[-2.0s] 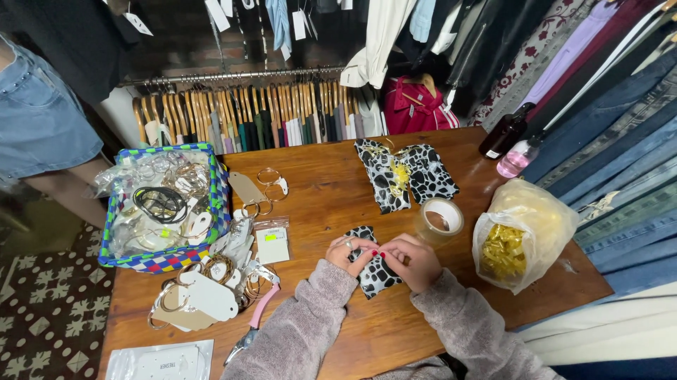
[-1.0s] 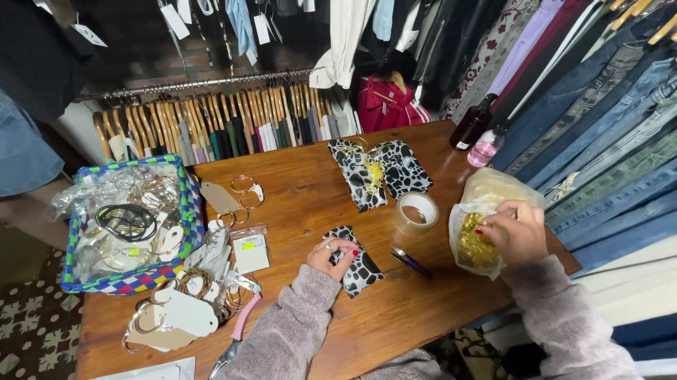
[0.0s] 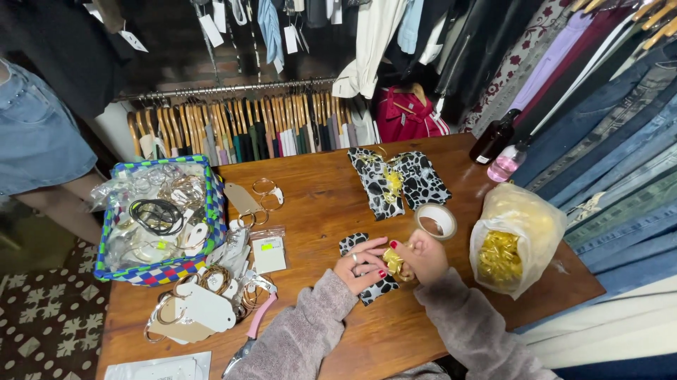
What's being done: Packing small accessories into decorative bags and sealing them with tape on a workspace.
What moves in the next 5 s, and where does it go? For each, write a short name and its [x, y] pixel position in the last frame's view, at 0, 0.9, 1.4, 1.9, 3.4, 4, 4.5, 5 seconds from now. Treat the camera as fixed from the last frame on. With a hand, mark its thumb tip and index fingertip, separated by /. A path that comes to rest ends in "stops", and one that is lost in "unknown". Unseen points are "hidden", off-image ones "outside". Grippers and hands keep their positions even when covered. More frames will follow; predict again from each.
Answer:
gold ribbon bow: [397, 263] [384, 248] [380, 249] [378, 251] [373, 250] [378, 263] stops
left hand: [388, 271]/[386, 266] [382, 258]/[379, 251] [376, 254]/[375, 248] [377, 258]/[368, 243] [365, 245]/[363, 236] [374, 280]/[357, 237] [373, 276]/[353, 235] [362, 248]/[355, 231]
right hand: [394, 243]/[408, 248] [389, 253]/[393, 248] [384, 253]/[388, 250] [379, 261]/[390, 247] [377, 244]/[378, 238] [372, 255]/[370, 247] [375, 258]/[375, 248] [374, 253]/[371, 240]

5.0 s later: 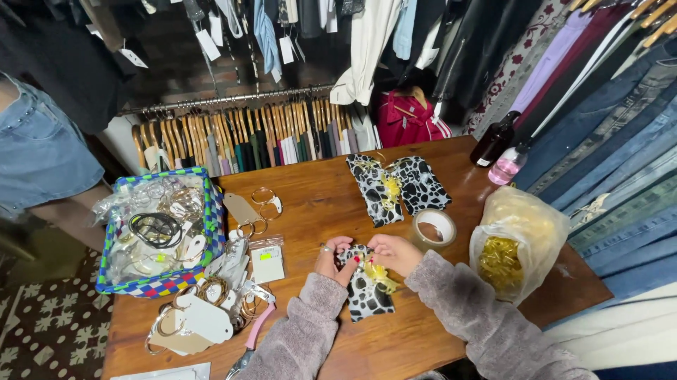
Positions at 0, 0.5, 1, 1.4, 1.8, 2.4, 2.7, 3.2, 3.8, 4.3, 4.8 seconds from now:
cow-print gift bag: [365, 286] [358, 261] [359, 256] [362, 252] [362, 255] [357, 256] [353, 255] [387, 199] [413, 147] [408, 158] [415, 162]
gold ribbon bow: [377, 273] [369, 255] [370, 250] [373, 247] [374, 248] [368, 248] [363, 245] [396, 186] [421, 138] [410, 151] [417, 154]
stack of empty cow-print bags: [421, 185] [421, 185] [407, 175] [406, 172] [422, 163] [315, 202] [309, 204] stops
wrapped cow-print packages with gold bows: [379, 190] [379, 190] [379, 190] [379, 190] [379, 190] [379, 190] [379, 190] [379, 190] [373, 165] [384, 167] [393, 173]
left hand: [358, 256]/[350, 239] [349, 263]/[340, 258] [363, 254]/[332, 250] [354, 254]/[346, 249] [359, 256]/[349, 250] [354, 249]/[348, 241] [343, 244]/[348, 242] [374, 184]/[366, 184] [378, 175]/[351, 161] [384, 176]/[360, 160] [378, 175]/[359, 165]
right hand: [370, 260]/[367, 247] [391, 200]/[384, 195] [406, 164]/[440, 146] [416, 151]/[438, 160] [431, 170]/[448, 144] [317, 215]/[329, 181] [373, 209]/[374, 198] [417, 210]/[417, 193] [416, 137]/[419, 124] [416, 158]/[419, 137] [413, 141]/[415, 122]

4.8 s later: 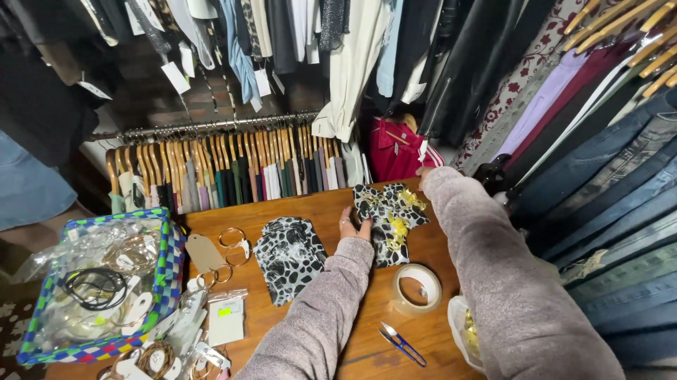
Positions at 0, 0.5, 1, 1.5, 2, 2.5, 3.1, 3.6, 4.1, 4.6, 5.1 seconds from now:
stack of empty cow-print bags: [290, 256] [295, 255] [292, 264] [293, 268] [263, 296] [249, 300] stops
cow-print gift bag: hidden hidden hidden [294, 258] [303, 270] [340, 352] [342, 367] [333, 372] [332, 379] [337, 316] [340, 321]
left hand: [370, 220]/[349, 207] [347, 299]/[346, 294] [325, 321]/[326, 317] [321, 320]/[323, 316] [301, 320]/[284, 305] [321, 323]/[313, 291] [321, 315]/[333, 323] [308, 323]/[328, 341] [309, 328]/[328, 338] [359, 350]/[313, 291] [343, 346]/[320, 291]
right hand: [409, 185]/[412, 163] [312, 240]/[304, 230] [299, 250]/[286, 228] [291, 245]/[290, 245] [329, 262]/[325, 255] [355, 299]/[357, 293] [338, 321]/[340, 321] [343, 348]/[350, 351] outside/[364, 363] [334, 315]/[335, 309] [335, 354]/[332, 337]

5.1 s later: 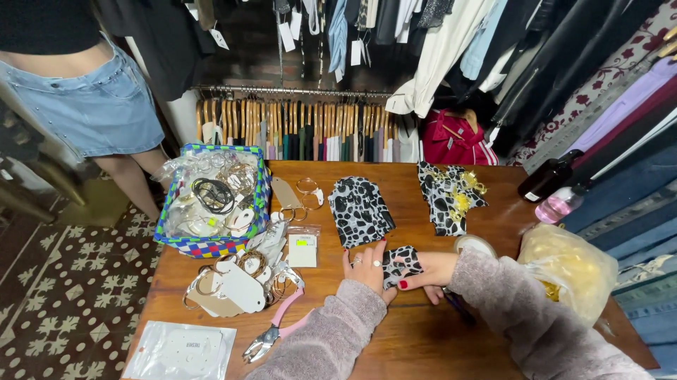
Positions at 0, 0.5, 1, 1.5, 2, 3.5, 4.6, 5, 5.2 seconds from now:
cow-print gift bag: [400, 267] [390, 270] [393, 266] [394, 273] [394, 290] [395, 319] [390, 309] stops
clear jewelry packet with white card and yellow sticker: [303, 248] [303, 248] [317, 229] [413, 236] [408, 250] [418, 271] [402, 264] [403, 261] [397, 257]
left hand: [396, 292]/[382, 242] [396, 286]/[378, 247] [385, 287]/[379, 248] [410, 287]/[390, 250] [407, 272]/[399, 251] [394, 278]/[389, 276] [390, 264]/[387, 264] [392, 265]/[388, 261] [393, 260]/[385, 241]
right hand: [399, 287]/[392, 278] [324, 244]/[315, 211] [327, 225]/[327, 221] [434, 218]/[428, 215] [416, 241]/[407, 232] [425, 264]/[418, 254] [409, 253]/[412, 247] [407, 252]/[415, 247] [413, 246]/[418, 240]

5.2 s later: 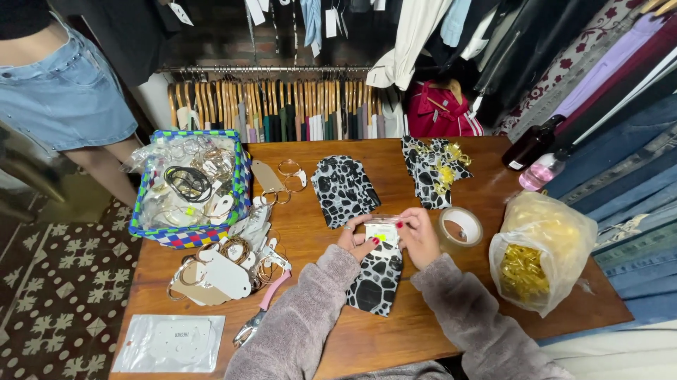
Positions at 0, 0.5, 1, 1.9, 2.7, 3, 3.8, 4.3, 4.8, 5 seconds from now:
cow-print gift bag: [377, 279] [372, 278] [407, 273] [401, 273] [394, 279] [392, 259] [387, 269] [383, 259] [382, 263] [392, 259]
left hand: [379, 237]/[370, 218] [374, 233]/[365, 210] [381, 248]/[370, 208] [381, 242]/[371, 225] [380, 242]/[365, 226] [381, 243]/[374, 240] [379, 246]/[377, 242] [372, 235]/[370, 233] [369, 232]/[365, 225] [389, 259]/[371, 225]
right hand: [397, 221]/[402, 215] [391, 250]/[391, 249] [408, 228]/[410, 229] [416, 226]/[417, 228] [412, 234]/[409, 237] [398, 226]/[400, 227] [404, 256]/[404, 242] [398, 238]/[398, 237] [398, 245]/[393, 243] [399, 233]/[396, 227]

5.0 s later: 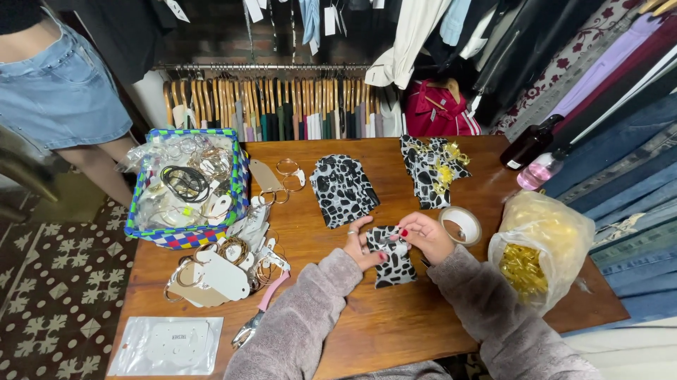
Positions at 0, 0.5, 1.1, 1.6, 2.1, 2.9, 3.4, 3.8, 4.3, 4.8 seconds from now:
stack of empty cow-print bags: [344, 189] [344, 189] [344, 189] [344, 189] [344, 189] [344, 185] [342, 172] [344, 165] [346, 171] [346, 171]
cow-print gift bag: [391, 256] [388, 258] [389, 247] [382, 247] [383, 241] stops
roll of clear tape: [459, 227] [459, 227] [459, 227] [459, 227] [459, 227] [459, 227] [459, 227] [459, 227] [454, 228] [421, 231]
left hand: [389, 256]/[370, 222] [394, 263]/[379, 227] [383, 264]/[375, 234] [385, 246]/[380, 234] [368, 231]/[378, 223] [354, 229]/[349, 212] [335, 182]/[322, 177] [334, 172]/[320, 168] [404, 241]/[406, 225] [413, 231]/[412, 220]
right hand: [399, 230]/[395, 224] [394, 238]/[391, 224] [382, 212]/[381, 208] [390, 209]/[387, 192] [389, 236]/[386, 237] [375, 197]/[376, 191] [358, 188]/[362, 173] [366, 199]/[365, 181] [457, 248]/[457, 239] [424, 252]/[430, 243]

